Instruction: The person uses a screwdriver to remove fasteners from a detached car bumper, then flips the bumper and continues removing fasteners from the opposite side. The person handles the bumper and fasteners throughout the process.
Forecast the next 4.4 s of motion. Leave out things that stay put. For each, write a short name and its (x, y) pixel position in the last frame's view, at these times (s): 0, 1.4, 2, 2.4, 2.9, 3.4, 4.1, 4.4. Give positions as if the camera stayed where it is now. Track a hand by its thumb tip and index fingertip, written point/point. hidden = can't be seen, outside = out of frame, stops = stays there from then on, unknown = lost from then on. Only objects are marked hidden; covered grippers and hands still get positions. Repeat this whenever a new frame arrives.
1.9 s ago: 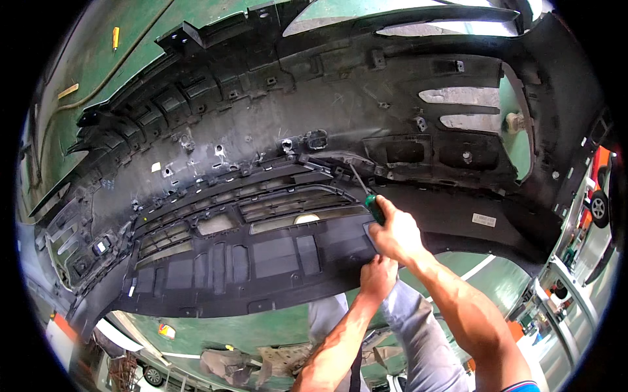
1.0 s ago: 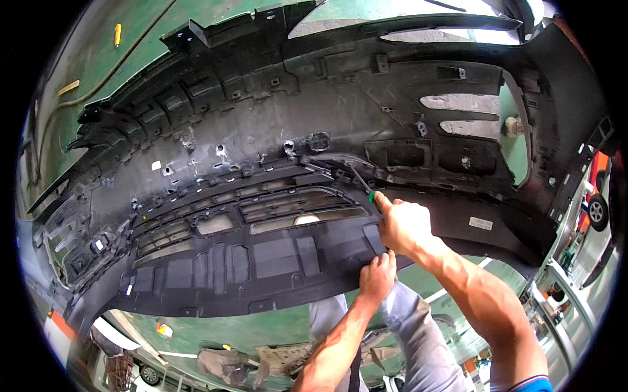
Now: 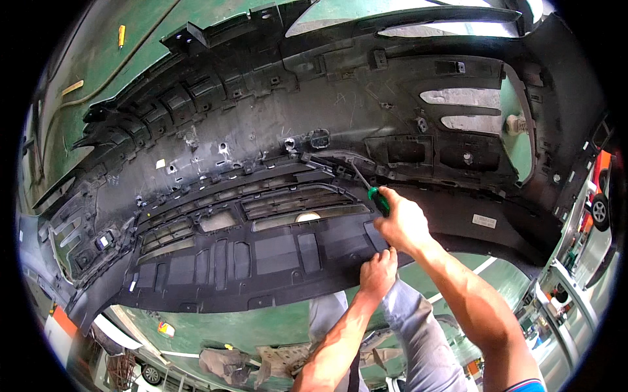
right hand: (383, 221)/(386, 190) (383, 219)/(381, 189) (386, 221)/(379, 185) (378, 216)/(383, 188) (377, 217)/(385, 187) (371, 211)/(382, 192) (389, 208)/(381, 186) (383, 208)/(386, 185)

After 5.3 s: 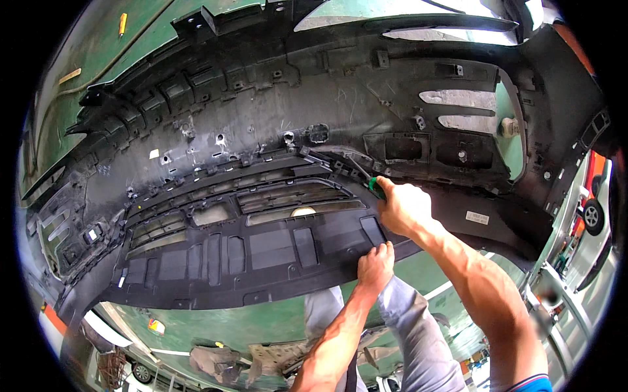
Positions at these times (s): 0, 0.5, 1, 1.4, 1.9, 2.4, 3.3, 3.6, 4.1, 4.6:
green and black screwdriver: (373, 183) (402, 229) (438, 252) (450, 266) (448, 276) (450, 276) (436, 231) (425, 220) (425, 211) (437, 202)
small dark screw: hidden hidden hidden hidden (398, 224) (403, 227) (380, 184) (378, 177) (379, 174) hidden
left hand: (387, 256)/(387, 242) (381, 263)/(382, 248) (362, 248)/(367, 240) (388, 229)/(392, 229) (389, 214)/(398, 216) (396, 214)/(404, 220) (375, 176)/(380, 183) (375, 176)/(378, 176) (378, 177)/(383, 178) (394, 179)/(400, 187)
right hand: (386, 201)/(380, 179) (413, 256)/(416, 227) (444, 282)/(449, 254) (456, 296)/(461, 267) (459, 304)/(458, 278) (460, 301)/(459, 277) (440, 264)/(448, 238) (428, 252)/(435, 226) (429, 238)/(435, 217) (441, 235)/(448, 211)

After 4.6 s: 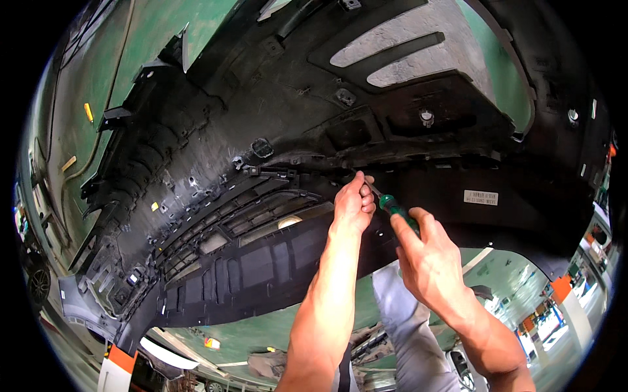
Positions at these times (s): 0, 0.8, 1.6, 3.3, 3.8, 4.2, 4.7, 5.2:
green and black screwdriver: (387, 202) (380, 203) (377, 197) (375, 194) (374, 197) (372, 190) (373, 193) (376, 194)
left hand: (358, 171)/(369, 179) (355, 222)/(362, 217) (383, 253)/(377, 239) (388, 247)/(386, 244) stops
right hand: (401, 245)/(404, 211) (400, 232)/(405, 213) (393, 220)/(401, 197) (380, 206)/(391, 187) (383, 201)/(385, 196) (386, 201)/(386, 194) (384, 204)/(384, 190) (386, 203)/(384, 196)

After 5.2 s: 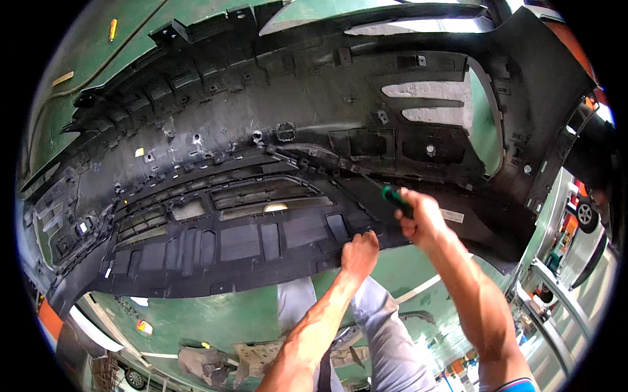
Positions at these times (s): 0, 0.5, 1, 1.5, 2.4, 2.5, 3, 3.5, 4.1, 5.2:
right hand: (396, 199)/(391, 196) (396, 203)/(394, 190) (395, 197)/(393, 188) (402, 192)/(397, 198) (401, 213)/(396, 193) (397, 200)/(397, 189) (395, 202)/(395, 191) (394, 204)/(392, 189) (399, 199)/(398, 194) (411, 215)/(397, 191)

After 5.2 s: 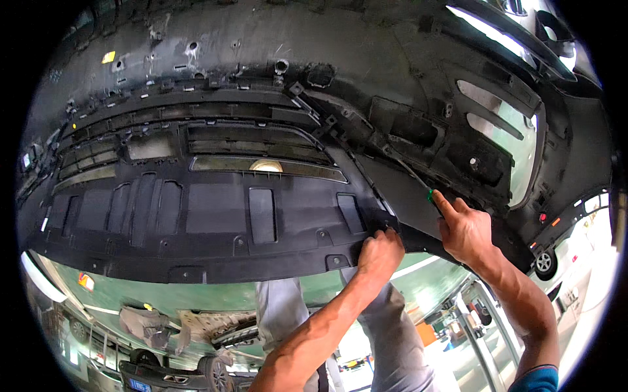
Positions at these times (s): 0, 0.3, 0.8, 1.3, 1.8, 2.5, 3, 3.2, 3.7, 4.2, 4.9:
right hand: (444, 223)/(437, 192) (441, 222)/(435, 192) (437, 205)/(436, 189) (439, 225)/(436, 194) (448, 219)/(440, 182) (435, 206)/(436, 187) (436, 211)/(438, 182) (433, 206)/(435, 188) (435, 220)/(436, 189) (447, 215)/(443, 182) (435, 203)/(437, 184)

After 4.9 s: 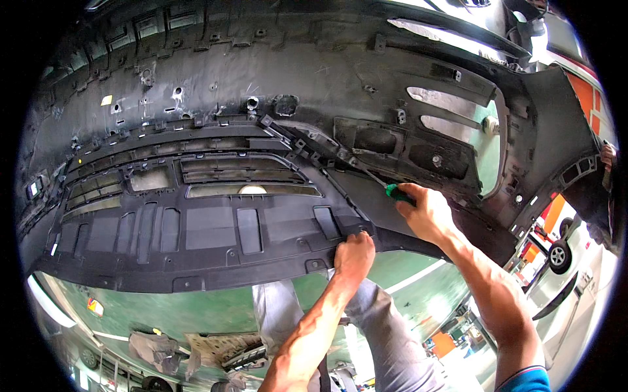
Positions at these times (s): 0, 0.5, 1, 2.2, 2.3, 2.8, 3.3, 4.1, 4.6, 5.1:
green and black screwdriver: (391, 190) (389, 191) (417, 227) (452, 331) (455, 330) (465, 317) (472, 315) (481, 309) (515, 273) (517, 261)
small dark screw: hidden hidden hidden (404, 260) (416, 271) (450, 262) (460, 260) (465, 254) (470, 216) (472, 210)
left hand: (363, 245)/(362, 240) (361, 245)/(360, 238) (357, 248)/(358, 236) (397, 265)/(399, 259) (413, 261)/(416, 257) (449, 251)/(451, 253) (459, 247)/(463, 251) (466, 243)/(468, 247) (471, 208)/(469, 214) (471, 207)/(472, 208)
right hand: (399, 205)/(402, 188) (396, 199)/(397, 192) (428, 249)/(427, 230) (456, 358)/(460, 330) (460, 356)/(462, 329) (471, 341)/(469, 319) (475, 337)/(476, 315) (486, 328)/(484, 309) (509, 304)/(520, 292) (511, 289)/(522, 277)

